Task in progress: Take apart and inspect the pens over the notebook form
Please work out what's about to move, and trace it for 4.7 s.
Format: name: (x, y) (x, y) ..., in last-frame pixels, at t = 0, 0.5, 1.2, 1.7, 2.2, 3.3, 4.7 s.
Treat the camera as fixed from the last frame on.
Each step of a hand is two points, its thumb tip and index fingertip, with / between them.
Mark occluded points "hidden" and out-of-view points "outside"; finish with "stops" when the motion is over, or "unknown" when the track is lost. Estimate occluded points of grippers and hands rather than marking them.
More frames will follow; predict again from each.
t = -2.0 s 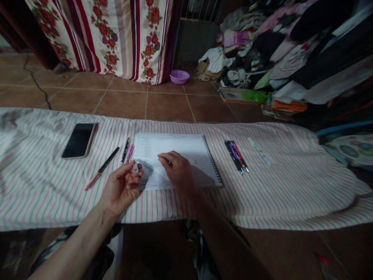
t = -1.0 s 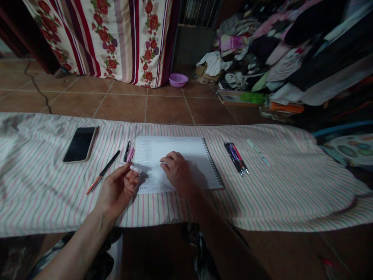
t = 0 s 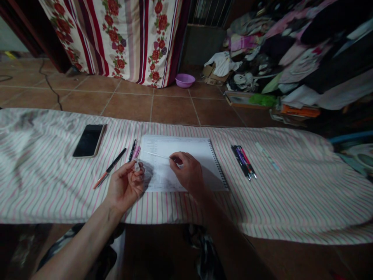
white pen barrel: (137, 166) (140, 162) (144, 161) (144, 160) (144, 161) (151, 165) (148, 165)
thin pen ink refill: (159, 156) (165, 159) (173, 166) (172, 166) (171, 168) (168, 168) hidden
left hand: (135, 165)/(136, 165) (137, 163)/(138, 162) (143, 162)/(146, 161) (142, 161)/(146, 162) (145, 163)/(148, 163) (150, 166)/(153, 166) (149, 167)/(152, 164)
right hand: (172, 160)/(170, 161) (181, 163)/(178, 165) (191, 171)/(188, 172) (187, 172)/(185, 173) (182, 172)/(181, 174) (170, 170)/(169, 167) (190, 164)/(187, 162)

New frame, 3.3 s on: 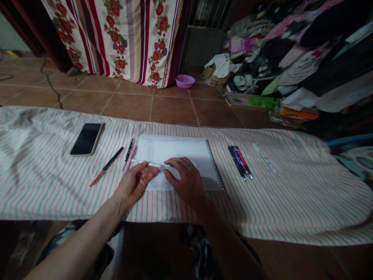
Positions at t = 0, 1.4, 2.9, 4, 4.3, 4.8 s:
white pen barrel: (147, 163) (145, 164) (147, 163) (167, 173) (163, 168) (160, 166)
left hand: (147, 165)/(149, 164) (145, 166)/(148, 163) (145, 165)/(149, 163) (166, 181)/(171, 170) (159, 175)/(165, 167) (151, 175)/(160, 166)
right hand: (166, 168)/(165, 165) (186, 163)/(183, 161) (159, 173)/(163, 161) (175, 175)/(175, 170) (167, 170)/(169, 166) (177, 165)/(175, 161)

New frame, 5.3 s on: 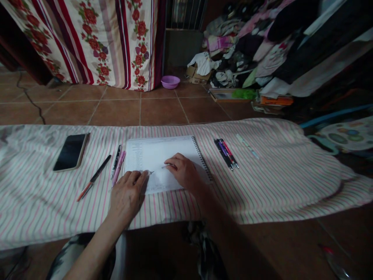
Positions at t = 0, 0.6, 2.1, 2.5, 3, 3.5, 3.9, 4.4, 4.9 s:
tiny metal pen spring: (164, 167) (164, 167) (163, 167) (163, 166) (156, 168) (154, 169) stops
right hand: (167, 166)/(163, 164) (179, 157)/(173, 154) (163, 167)/(162, 168) (163, 165)/(162, 168) (160, 167)/(158, 169) (158, 168)/(156, 170) (157, 169)/(155, 171) stops

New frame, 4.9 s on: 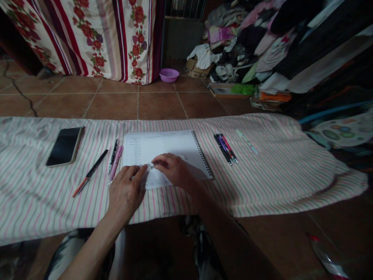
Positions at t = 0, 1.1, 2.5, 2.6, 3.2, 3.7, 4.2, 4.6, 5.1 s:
right hand: (156, 165)/(152, 165) (154, 170)/(148, 164) (155, 168)/(151, 167) (155, 168)/(151, 168) (153, 173)/(149, 167) (149, 175)/(148, 171) (154, 172)/(149, 169) (155, 172)/(151, 169) (158, 172)/(154, 170)

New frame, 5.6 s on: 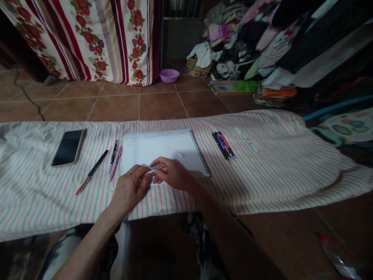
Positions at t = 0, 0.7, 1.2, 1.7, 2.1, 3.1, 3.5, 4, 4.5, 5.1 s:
small translucent pen tip cone: (182, 155) hidden hidden hidden hidden hidden (182, 152) (172, 148) (158, 157) (156, 160)
left hand: (149, 175)/(151, 173) (146, 170)/(147, 169) stops
right hand: (157, 173)/(151, 170) (153, 166)/(151, 159) (154, 164)/(152, 162) (154, 164)/(154, 167) (153, 164)/(153, 161) (176, 150)/(175, 146) (183, 152)/(183, 151) (175, 149)/(171, 148) (160, 154)/(160, 153) (158, 158)/(156, 157)

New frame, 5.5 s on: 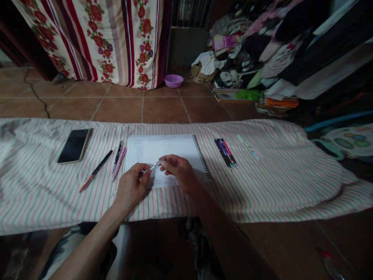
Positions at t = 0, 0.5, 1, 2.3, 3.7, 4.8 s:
left hand: (149, 171)/(150, 172) (148, 171)/(150, 171) (152, 172)/(154, 169) (159, 174)/(158, 175) (155, 169)/(160, 166) (148, 168)/(151, 164)
right hand: (161, 163)/(159, 161) (159, 165)/(159, 161) (157, 169)/(158, 167) (159, 166)/(163, 175) (162, 165)/(159, 160) (150, 214)/(152, 212)

